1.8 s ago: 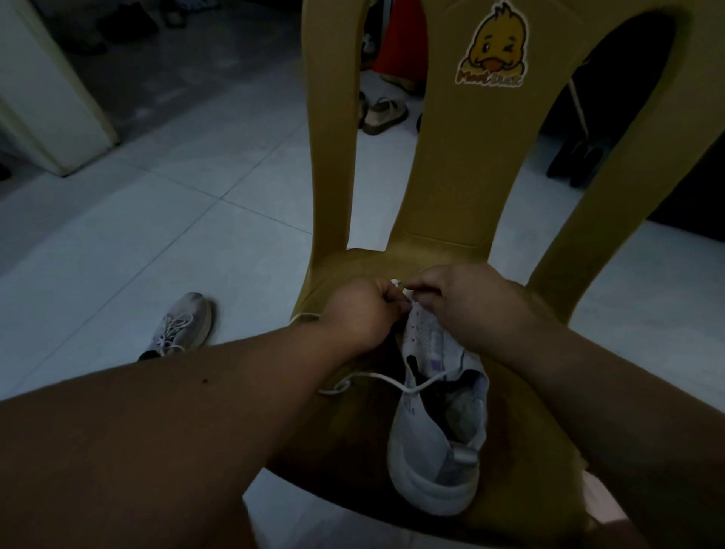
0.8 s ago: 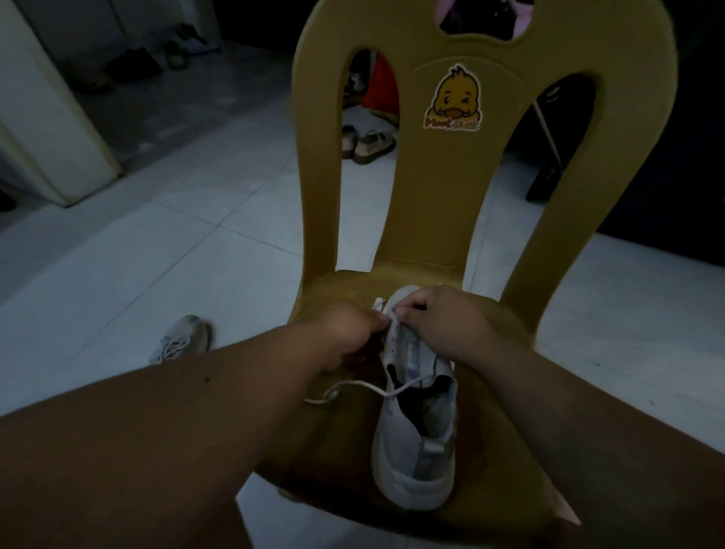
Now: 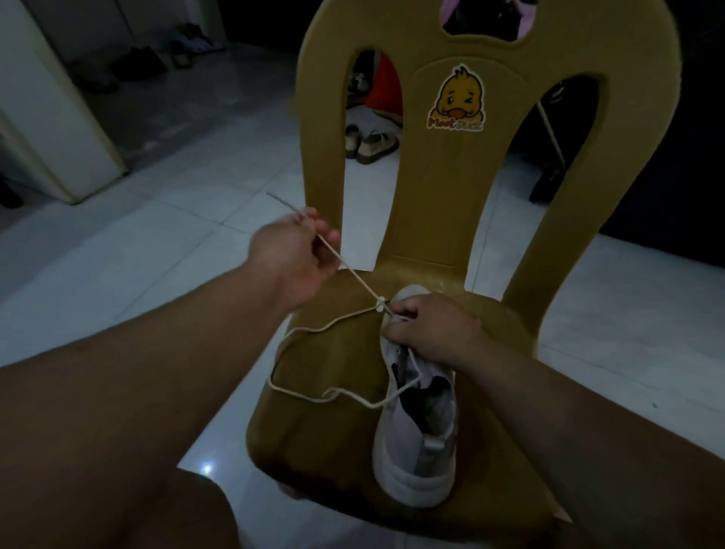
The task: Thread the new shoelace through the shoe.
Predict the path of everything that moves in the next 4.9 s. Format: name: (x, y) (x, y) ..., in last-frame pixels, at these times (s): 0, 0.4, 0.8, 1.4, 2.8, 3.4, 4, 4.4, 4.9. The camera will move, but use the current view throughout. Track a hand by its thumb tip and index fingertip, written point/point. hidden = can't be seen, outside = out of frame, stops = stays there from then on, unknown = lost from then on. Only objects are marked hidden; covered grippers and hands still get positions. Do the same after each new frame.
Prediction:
white sneaker: (416, 402) (414, 402) (414, 402) (416, 401) (444, 480) (444, 480) (444, 480) (444, 480) (423, 403)
white shoelace: (317, 328) (309, 332) (358, 371) (361, 286) (306, 277) (531, 172) (566, 127) (361, 415) (342, 380)
left hand: (314, 225)/(322, 212) (253, 197)/(256, 177) (388, 316)/(387, 330) (286, 212)/(293, 227) outside unknown
right hand: (378, 325)/(377, 309) (375, 328)/(379, 309) (379, 325)/(379, 307) (380, 331)/(386, 309) (640, 39)/(597, 38) unknown

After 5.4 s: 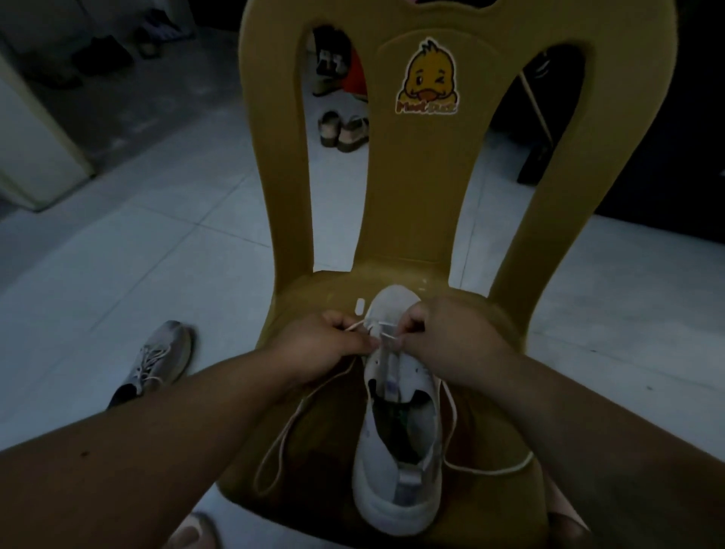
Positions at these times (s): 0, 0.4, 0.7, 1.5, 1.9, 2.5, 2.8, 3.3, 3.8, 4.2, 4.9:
white shoelace: (304, 402) (296, 415) (294, 423) (295, 421) (295, 420) (305, 376) (289, 360) (270, 413) (292, 346) (303, 303) (315, 378)
left hand: (379, 342)/(373, 341) (369, 350)/(373, 340) (370, 344)/(372, 336) (371, 336)/(371, 335) (376, 332)/(373, 338) (308, 260)/(320, 269) (256, 247)/(266, 256) (368, 317)/(362, 341) (305, 273)/(309, 276) (378, 329)/(368, 346) (355, 287)/(371, 309)
right hand: (389, 331)/(390, 339) (388, 327)/(378, 329) (386, 322)/(378, 327) (385, 325)/(383, 334) (380, 326)/(377, 334) (352, 345)/(360, 322) (356, 345)/(363, 318) (360, 344)/(365, 318) (363, 347)/(366, 319) (358, 356)/(373, 313) (359, 367)/(378, 305)

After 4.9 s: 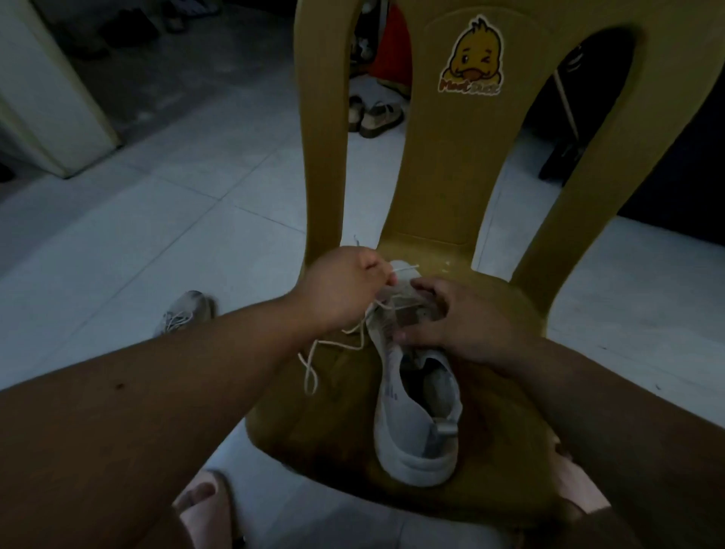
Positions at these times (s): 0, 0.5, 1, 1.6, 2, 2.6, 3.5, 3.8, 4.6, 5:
white shoelace: (346, 343) (326, 273) stops
left hand: (388, 258)/(402, 281) (412, 300)/(413, 304) (403, 302)/(403, 319) (407, 303)/(406, 318) (415, 306)/(419, 312) (425, 302)/(425, 316) (419, 302)/(412, 314) (418, 302)/(411, 315) (416, 303)/(414, 309) (417, 297)/(411, 309)
right hand: (387, 335)/(405, 280) (414, 331)/(427, 336) (416, 328)/(432, 325) (418, 327)/(430, 313) (421, 327)/(429, 312) (422, 329)/(423, 319) (427, 326)/(427, 310) stops

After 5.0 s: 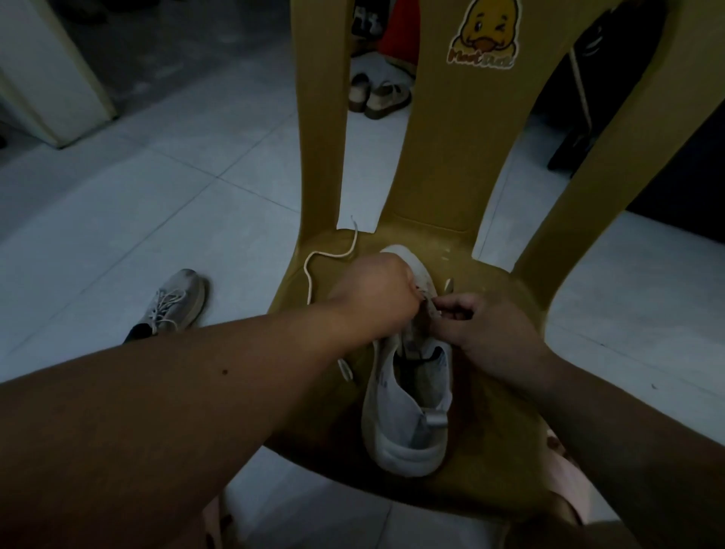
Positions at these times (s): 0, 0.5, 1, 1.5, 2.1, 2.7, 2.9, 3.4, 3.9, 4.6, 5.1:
white shoelace: (317, 254) (317, 254) (318, 253) (324, 251) (484, 282) (491, 265) (540, 242) (421, 298) (468, 316) (397, 287) (393, 283)
left hand: (413, 284)/(406, 296) (416, 288)/(410, 306) (423, 292)/(422, 305) (452, 307)/(451, 292) (451, 309)/(449, 283) (450, 321)/(445, 283) (448, 320)/(445, 284) (446, 319)/(444, 285) (445, 324)/(436, 277) (417, 330)/(396, 309) (417, 319)/(394, 307)
right hand: (421, 314)/(418, 298) (417, 313)/(423, 315) (435, 295)/(426, 299) (452, 278)/(439, 293) (506, 240)/(502, 253) (524, 238)/(544, 246) (664, 172)/(697, 182) (437, 294)/(434, 283) (456, 286)/(459, 311) (416, 309)/(408, 310) (410, 301)/(405, 311)

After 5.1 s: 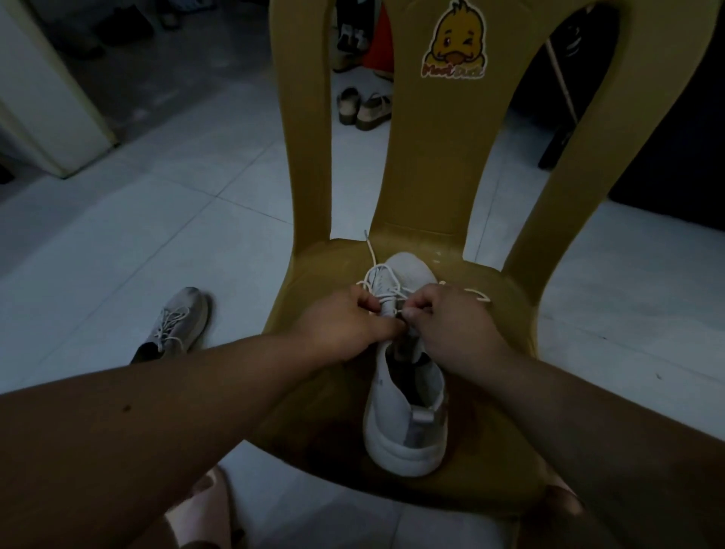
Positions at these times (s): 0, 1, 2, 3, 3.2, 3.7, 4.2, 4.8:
white shoelace: (385, 288) (379, 287) (379, 271) (385, 275) (374, 282) (333, 259) (370, 297) (411, 247)
left hand: (410, 321)/(387, 310) (386, 322)/(384, 314) (394, 289)/(399, 297) (395, 296)/(386, 312) (356, 228)/(359, 252) (249, 177)/(257, 208) (351, 308)/(356, 313) (382, 281)/(386, 266)
right hand: (403, 304)/(398, 314) (393, 302)/(387, 308) (378, 306)/(379, 292) (371, 332)/(386, 286) (375, 336)/(386, 288) (373, 339)/(383, 290) (384, 280)/(386, 290) (435, 174)/(421, 180)

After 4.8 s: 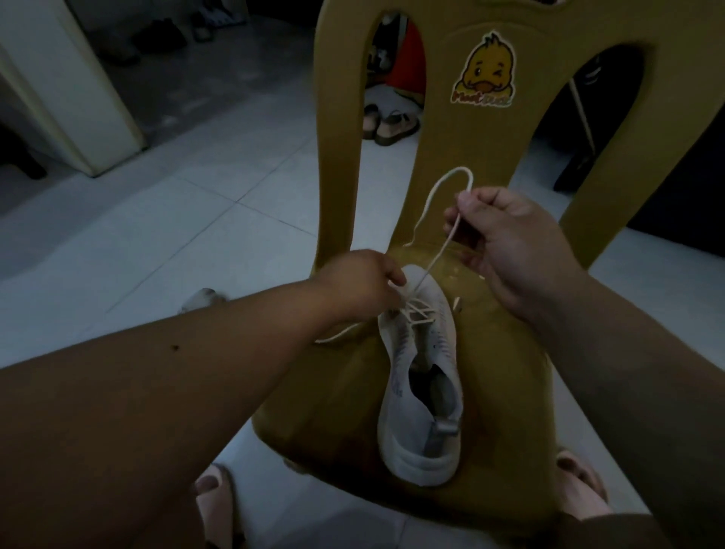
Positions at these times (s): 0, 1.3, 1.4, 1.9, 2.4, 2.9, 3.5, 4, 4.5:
white shoelace: (433, 263) (408, 288) (409, 286) (412, 284) (361, 268) (363, 308) (404, 292) (407, 308) (425, 309)
left hand: (402, 294)/(405, 280) (398, 294)/(401, 295) (413, 314)/(404, 312) (408, 293)/(405, 301) (277, 165)/(276, 176) (362, 268)/(364, 282) (367, 320)/(361, 339) (418, 265)/(423, 282) (420, 312)/(418, 321)
right hand: (461, 196)/(448, 201) (402, 314)/(406, 301) (402, 312)/(409, 301) (408, 313)/(410, 314) (412, 311)/(417, 314) (424, 296)/(421, 299) (462, 244)/(462, 225) (431, 243)/(426, 250) (424, 353)/(429, 315)

